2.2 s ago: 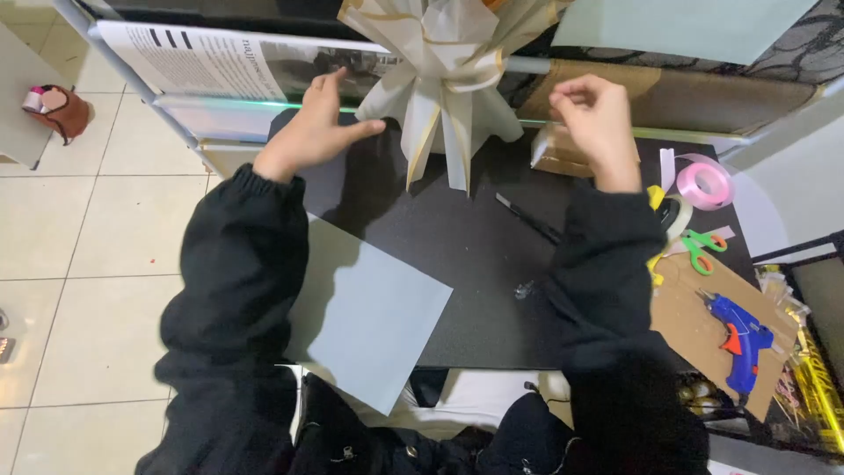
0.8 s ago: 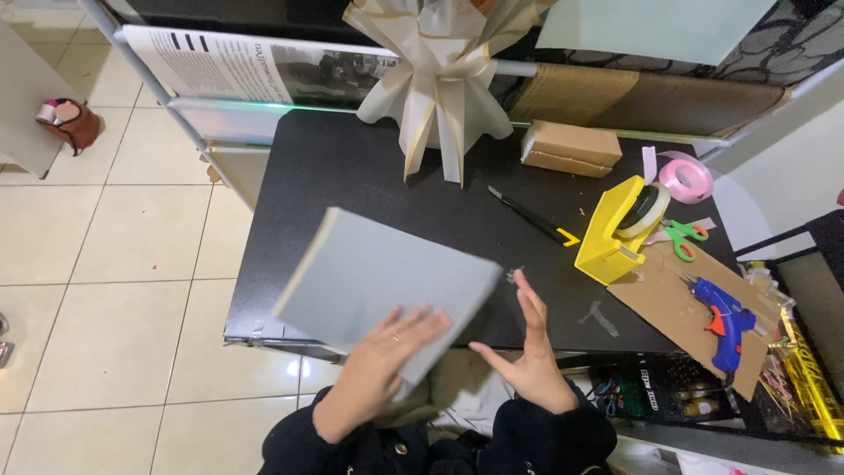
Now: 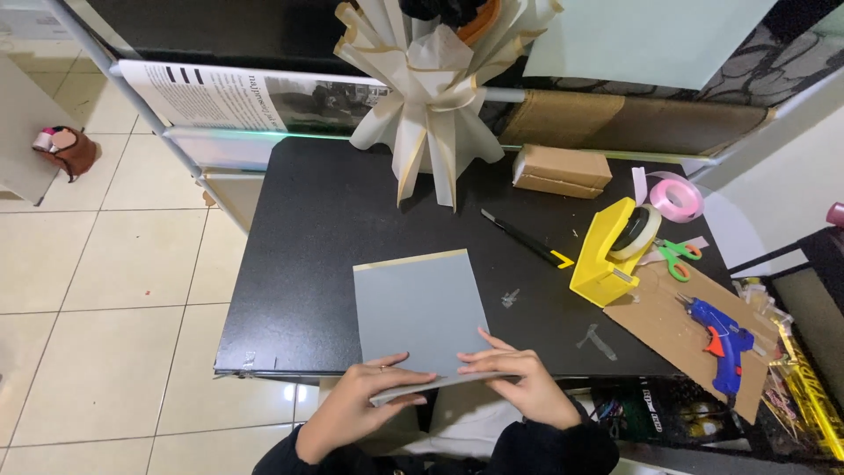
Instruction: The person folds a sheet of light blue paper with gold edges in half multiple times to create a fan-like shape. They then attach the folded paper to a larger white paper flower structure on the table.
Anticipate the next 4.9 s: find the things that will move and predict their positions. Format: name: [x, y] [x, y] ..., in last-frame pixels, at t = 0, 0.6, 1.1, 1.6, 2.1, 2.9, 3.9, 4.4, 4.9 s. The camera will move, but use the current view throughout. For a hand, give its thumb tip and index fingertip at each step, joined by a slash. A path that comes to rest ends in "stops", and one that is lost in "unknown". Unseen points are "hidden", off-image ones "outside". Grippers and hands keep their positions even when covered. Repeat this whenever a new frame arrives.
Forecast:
light blue translucent paper sheet with gold edge: [422, 330] [421, 324] [437, 358] [432, 365] [445, 348] [434, 296] stops
left hand: [422, 401]/[436, 375] [408, 404]/[431, 390] [371, 401]/[386, 414] [394, 389]/[381, 412] [409, 374]/[403, 384] [397, 290]/[391, 279] [422, 303]/[414, 301] [409, 280]/[398, 284] [430, 283]/[430, 283]
right hand: [479, 375]/[460, 372] [475, 381]/[464, 379] [533, 391]/[512, 387] [524, 327]/[495, 306] [501, 324]/[498, 302] [481, 294]/[487, 288] [470, 301]/[471, 303] [462, 287]/[473, 281] [462, 285]/[456, 284]

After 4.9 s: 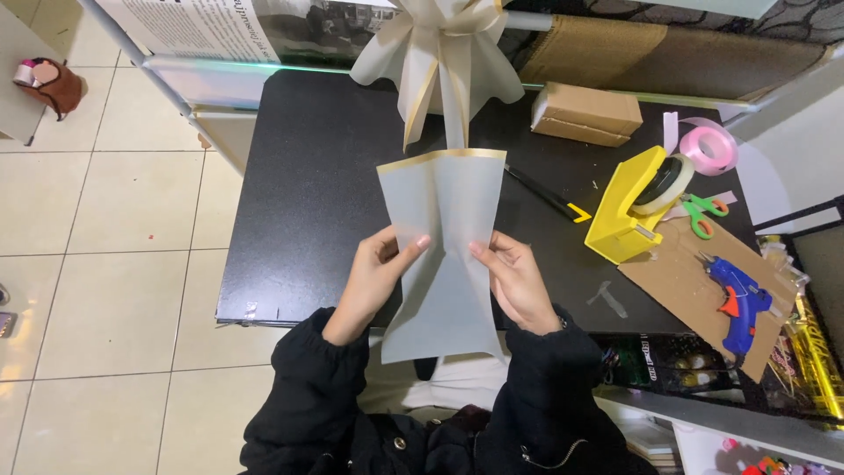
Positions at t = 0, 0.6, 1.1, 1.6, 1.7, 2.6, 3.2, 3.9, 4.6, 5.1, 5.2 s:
light blue translucent paper sheet with gold edge: [444, 256] [444, 266] [444, 213] [442, 238] [445, 243] [443, 211] [441, 264] [445, 261] [447, 276] [453, 288] [451, 287]
left hand: [436, 237]/[436, 237] [410, 243]/[406, 244] [388, 200]/[385, 205] [406, 215]/[403, 217] [418, 219]/[415, 219] [390, 201]/[383, 205] [436, 227]/[448, 222] [413, 257]/[409, 227] [398, 270]/[399, 271] [406, 299]/[422, 288] [409, 287]/[428, 266]
right hand: [470, 240]/[463, 238] [489, 246]/[482, 244] [483, 198]/[493, 192] [465, 218]/[485, 210] [461, 213]/[478, 214] [487, 199]/[491, 192] [465, 244]/[459, 218] [492, 258]/[485, 236] [492, 269]/[486, 249] [509, 285]/[496, 257] [520, 271]/[505, 258]

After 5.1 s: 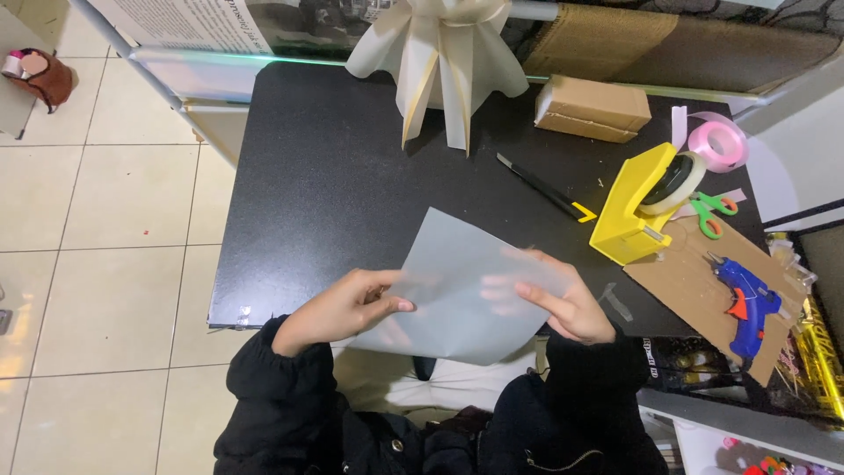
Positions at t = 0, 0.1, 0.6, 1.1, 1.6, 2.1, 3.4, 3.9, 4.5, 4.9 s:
light blue translucent paper sheet with gold edge: [455, 293] [452, 291] [466, 248] [470, 249] [476, 249] [452, 264] [468, 269] [490, 267] [519, 265] [523, 263]
left hand: [406, 305]/[423, 292] [409, 292]/[428, 269] [373, 266]/[356, 230] [393, 280]/[388, 238] [398, 295]/[398, 265] [384, 268]/[367, 244] [441, 258]/[437, 267] [479, 261]/[468, 257] [505, 260]/[515, 255] [494, 261]/[481, 248]
right hand: [513, 290]/[499, 260] [524, 274]/[509, 260] [560, 268]/[563, 239] [556, 274]/[563, 244] [555, 273]/[562, 242] [546, 287]/[558, 245] [493, 271]/[499, 249] [518, 270]/[527, 246] [552, 275]/[534, 255] [550, 279]/[577, 250]

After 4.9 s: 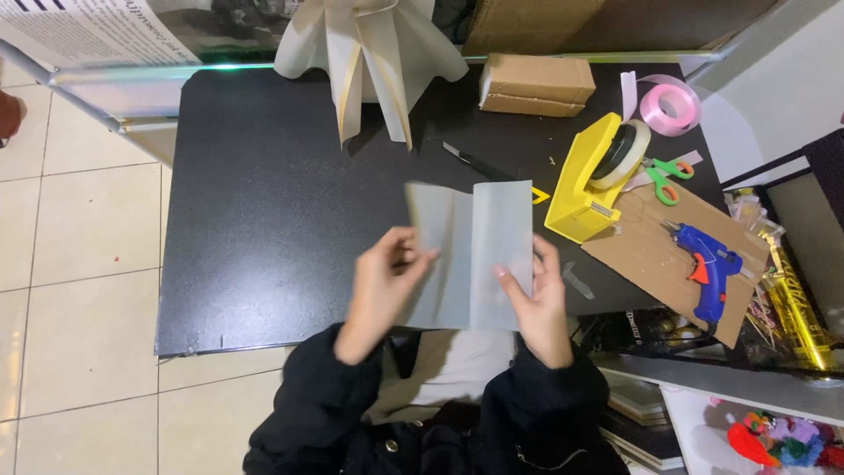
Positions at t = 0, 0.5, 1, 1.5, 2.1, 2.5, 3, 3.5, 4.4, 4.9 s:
light blue translucent paper sheet with gold edge: [470, 256] [445, 265] [439, 264] [441, 264] [430, 274] [428, 275] [428, 276] [419, 268] [411, 272] [404, 269]
left hand: [437, 257]/[424, 246] [387, 265]/[382, 272] [421, 273]/[411, 275] [402, 266]/[398, 277] [401, 271]/[385, 286] [416, 271]/[397, 258] [418, 280]/[393, 262] [405, 276]/[401, 275] [398, 276]/[399, 252] [382, 275]/[372, 259]
right hand: [500, 269]/[524, 235] [505, 261]/[498, 262] [469, 267]/[479, 250] [476, 274]/[476, 265] [456, 279]/[478, 249] [441, 286]/[462, 251] [442, 284]/[462, 259] [443, 265]/[457, 251] [434, 268]/[439, 267] [413, 278]/[435, 249]

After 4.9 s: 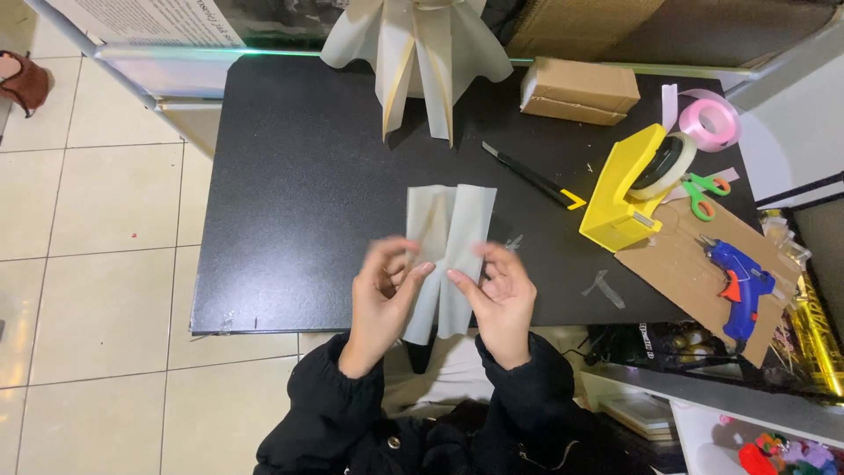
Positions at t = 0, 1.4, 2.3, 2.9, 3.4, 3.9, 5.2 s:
light blue translucent paper sheet with gold edge: [444, 264] [431, 162] [416, 53] [417, 14] [416, 11] [417, 8] [396, 12]
left hand: [422, 268]/[414, 252] [408, 157]/[388, 107] [400, 32]/[401, 31] [391, 2]/outside [383, 2]/outside [381, 1]/outside outside
right hand: [452, 274]/[476, 247] [438, 175]/[439, 151] [428, 50]/[435, 35] [421, 7]/[441, 8] [431, 3]/outside [435, 3]/outside [410, 15]/[438, 19]

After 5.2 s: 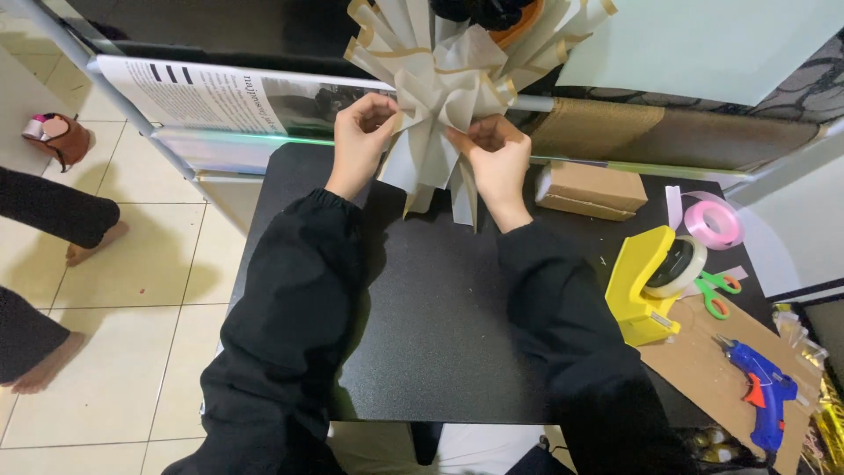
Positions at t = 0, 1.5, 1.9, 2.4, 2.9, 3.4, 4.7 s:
light blue translucent paper sheet with gold edge: [433, 127] [432, 335] [448, 271] [454, 258] [423, 270] [429, 266] [457, 280]
left hand: [406, 116]/[402, 110] [357, 311]/[365, 283] [364, 255]/[362, 210] [381, 255]/[384, 252] [346, 220]/[359, 222] [338, 204]/[361, 212] [369, 267]/[390, 231]
right hand: [445, 130]/[469, 133] [513, 297]/[502, 292] [526, 266]/[526, 259] [527, 268]/[529, 250] [519, 286]/[509, 266] [540, 290]/[519, 291] [545, 261]/[541, 237]

